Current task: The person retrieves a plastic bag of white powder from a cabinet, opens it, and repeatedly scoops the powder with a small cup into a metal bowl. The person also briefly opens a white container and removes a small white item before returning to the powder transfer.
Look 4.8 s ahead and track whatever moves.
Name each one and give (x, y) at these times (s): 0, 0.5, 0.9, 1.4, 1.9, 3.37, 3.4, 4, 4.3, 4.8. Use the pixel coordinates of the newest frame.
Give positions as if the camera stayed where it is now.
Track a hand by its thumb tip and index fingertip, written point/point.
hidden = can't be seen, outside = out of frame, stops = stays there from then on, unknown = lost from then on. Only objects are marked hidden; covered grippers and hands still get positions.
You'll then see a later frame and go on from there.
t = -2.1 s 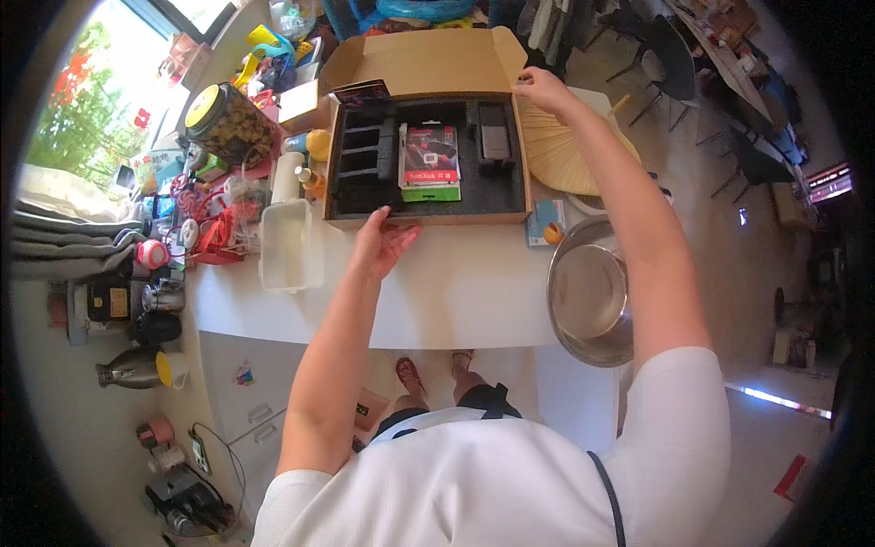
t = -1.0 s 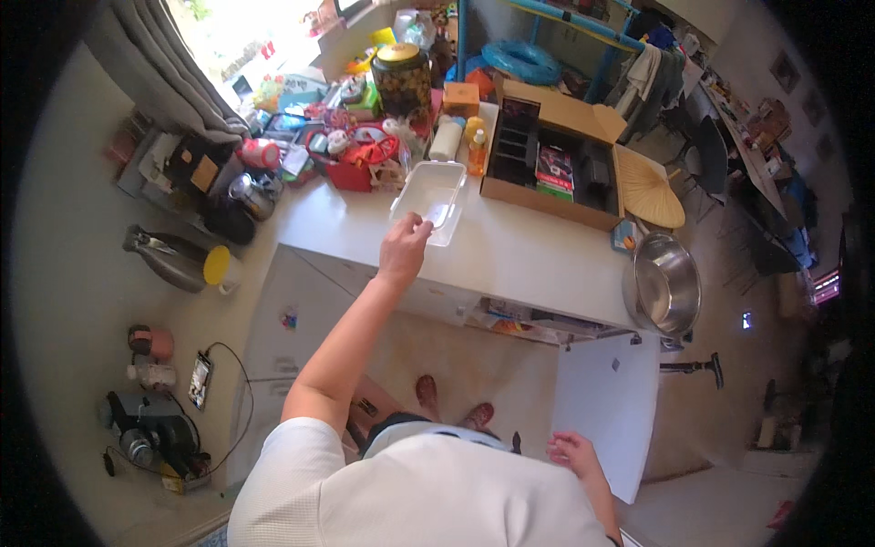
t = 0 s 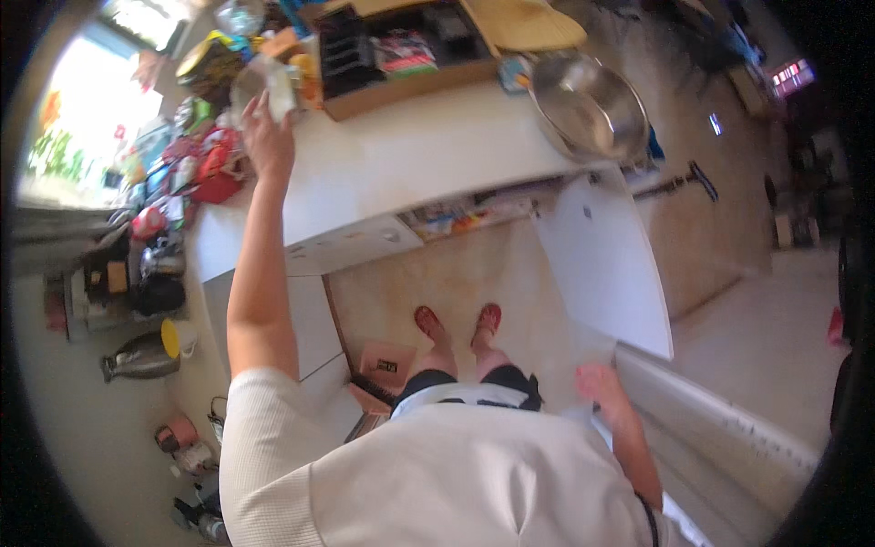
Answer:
white plastic bag of powder with red print: hidden hidden hidden hidden hidden (506, 223) (505, 223) (515, 258) (527, 298) (563, 315)
left hand: (290, 111)/(265, 92) (347, 199)/(336, 189) (324, 199)/(322, 183) (311, 202)/(313, 185) (316, 202)/(307, 180) (316, 204)/(312, 184) (316, 205)/(311, 185) (314, 202)/(311, 181) (324, 204)/(318, 186) (357, 202)/(359, 188)
right hand: (585, 376)/(578, 372) (549, 288)/(551, 292) (519, 250)/(521, 253) (507, 205)/(521, 192) (510, 188)/(519, 180) (510, 219)/(516, 210) (510, 222)/(516, 212) (521, 279)/(524, 277) (534, 319)/(537, 316) (593, 353)/(595, 355)

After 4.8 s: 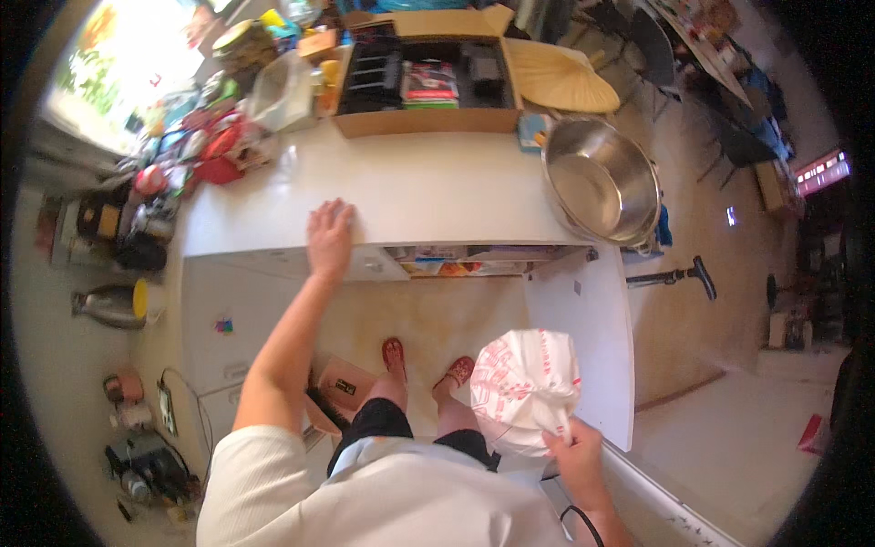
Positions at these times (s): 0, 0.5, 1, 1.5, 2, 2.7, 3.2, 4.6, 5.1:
white plastic bag of powder with red print: (524, 390) (444, 242) (306, 179) (289, 178) (293, 173) (281, 175) (275, 173) (260, 171) (261, 169)
white cabinet door: (591, 335) (591, 335) (591, 335) (591, 335) (576, 326) (561, 345) (508, 307) (409, 262) (409, 262)
left hand: (344, 222)/(348, 207) (369, 257)/(419, 246) (267, 190)/(294, 182) (251, 191)/(280, 179) (227, 191)/(250, 184) (225, 186)/(221, 170) (280, 151)/(242, 129) (281, 136)/(264, 124) (285, 134)/(270, 123)
right hand: (545, 436)/(547, 437) (469, 319)/(467, 303) (302, 201)/(306, 198) (291, 197)/(311, 179) (625, 334)/(662, 331) (580, 417)/(586, 412) (469, 336)/(470, 349) (253, 122)/(264, 114) (256, 112)/(277, 107)

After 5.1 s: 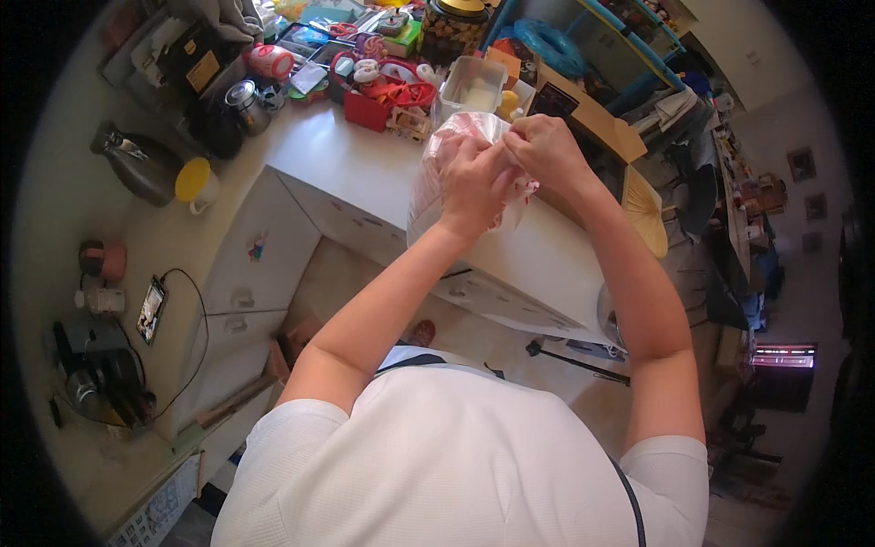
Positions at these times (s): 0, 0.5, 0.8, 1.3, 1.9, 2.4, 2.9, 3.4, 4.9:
white plastic bag of powder with red print: (470, 175) (478, 177) (477, 180) (474, 183) (471, 182) (477, 180) (484, 180) (482, 185) (494, 167)
small white bag clip: hidden (538, 160) (537, 201) (546, 261) (573, 254) stops
left hand: (515, 172)/(506, 149) (513, 177)/(497, 140) (503, 191)/(494, 143) (459, 178)/(465, 155) (461, 148)/(459, 151) (452, 131)/(453, 137) (454, 133)/(454, 128) (502, 129)/(495, 121) (444, 90)/(476, 96)
right hand: (506, 135)/(513, 139) (539, 143)/(531, 147) (555, 186)/(543, 182) (556, 266)/(555, 266) (490, 198)/(501, 200) (496, 206)/(504, 213) (518, 208)/(529, 209) (516, 146)/(530, 153) (598, 179)/(604, 181)

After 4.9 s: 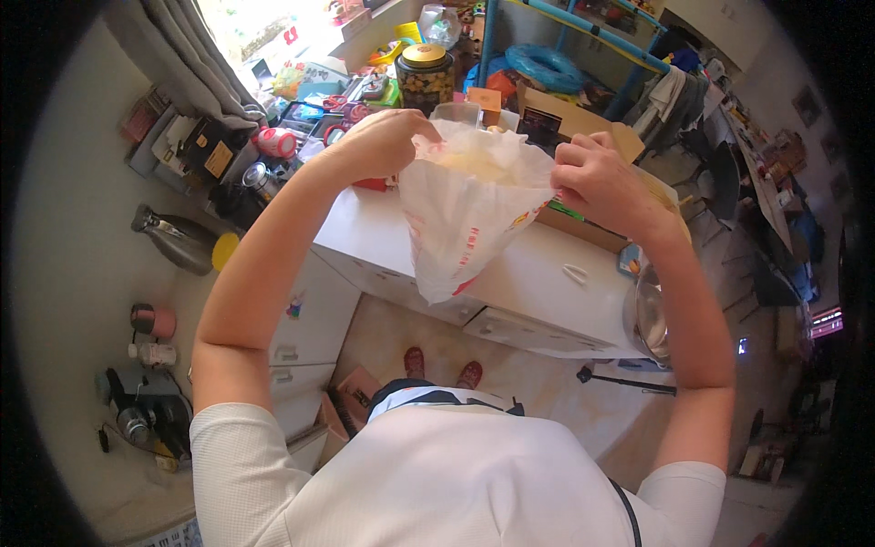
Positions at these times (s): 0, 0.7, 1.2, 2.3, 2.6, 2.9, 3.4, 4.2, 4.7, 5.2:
small white bag clip: (574, 273) (574, 273) (574, 273) (572, 269) (565, 277) (430, 324) (386, 233) (369, 270) hidden hidden
left hand: (403, 147)/(435, 144) (405, 140)/(429, 121) (441, 213)/(455, 199) (435, 163)/(474, 98) (367, 192)/(349, 159) (441, 342)/(450, 332) (395, 237)/(386, 228) (379, 483)/(356, 480) outside outside
right hand: (564, 191)/(569, 191) (564, 188)/(574, 189) (549, 168)/(508, 150) (573, 285)/(579, 272) (567, 293)/(571, 287) (452, 346)/(449, 333) (511, 351)/(509, 345) (460, 400)/(454, 397) (399, 450)/(393, 449) outside

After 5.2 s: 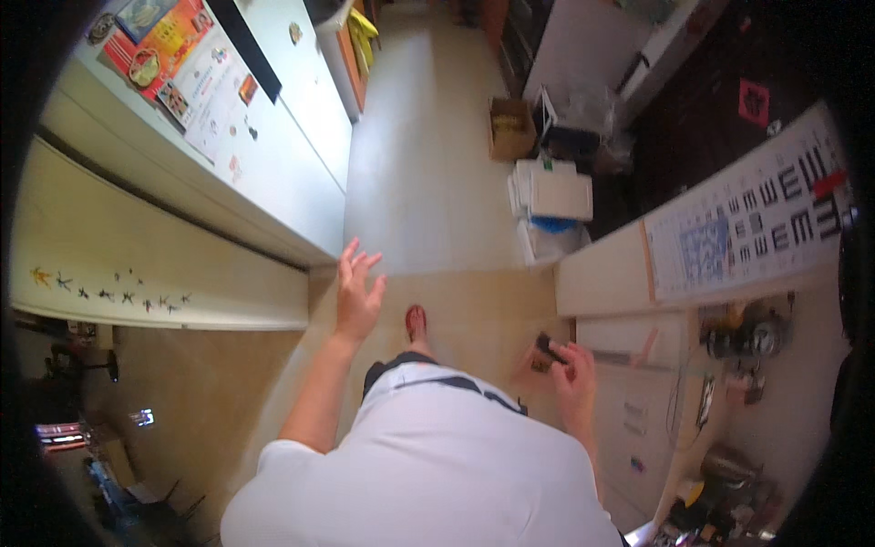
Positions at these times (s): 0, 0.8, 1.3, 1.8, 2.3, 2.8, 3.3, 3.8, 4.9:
left hand: (381, 278)/(380, 257) (343, 163)/(344, 150) (359, 138)/(354, 131) (339, 47)/(338, 42) (383, 31)/(385, 30) (363, 20)/(363, 21) outside outside outside
right hand: (559, 366)/(564, 349) (520, 219)/(520, 212) (485, 107)/(482, 105) (519, 95)/(522, 94) (482, 20)/(481, 22) outside outside outside outside

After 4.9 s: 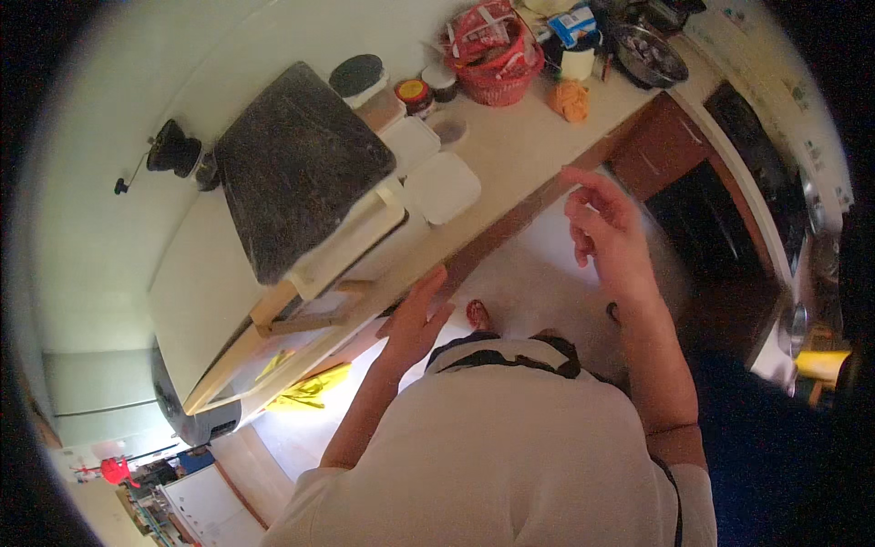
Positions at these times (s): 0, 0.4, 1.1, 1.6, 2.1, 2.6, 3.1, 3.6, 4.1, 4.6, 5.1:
white square lidded container: (442, 187) (442, 187) (521, 142) (546, 103) stops
clear container with white snap-lock lid: (407, 145) (407, 145) (407, 145) (386, 152) (404, 156) (449, 174) (474, 176) (474, 179) (474, 184) stops
left hand: (445, 311)/(441, 275) (460, 257)/(439, 225) (435, 192)/(404, 174) (407, 171)/(366, 156) (430, 180)/(394, 159) (473, 190)/(440, 171) (447, 187)/(450, 205) (440, 205)/(452, 216) (458, 200)/(464, 219) (444, 209)/(445, 216) (463, 217)/(446, 209)
right hand: (566, 210)/(559, 182) (482, 192)/(482, 190) (538, 163)/(543, 161) (560, 115)/(564, 121) (506, 168)/(507, 168) (471, 182)/(479, 185) (492, 164)/(504, 172) (471, 142)/(474, 147) (490, 167)/(502, 170) (493, 165)/(499, 178) (499, 184)/(499, 174)

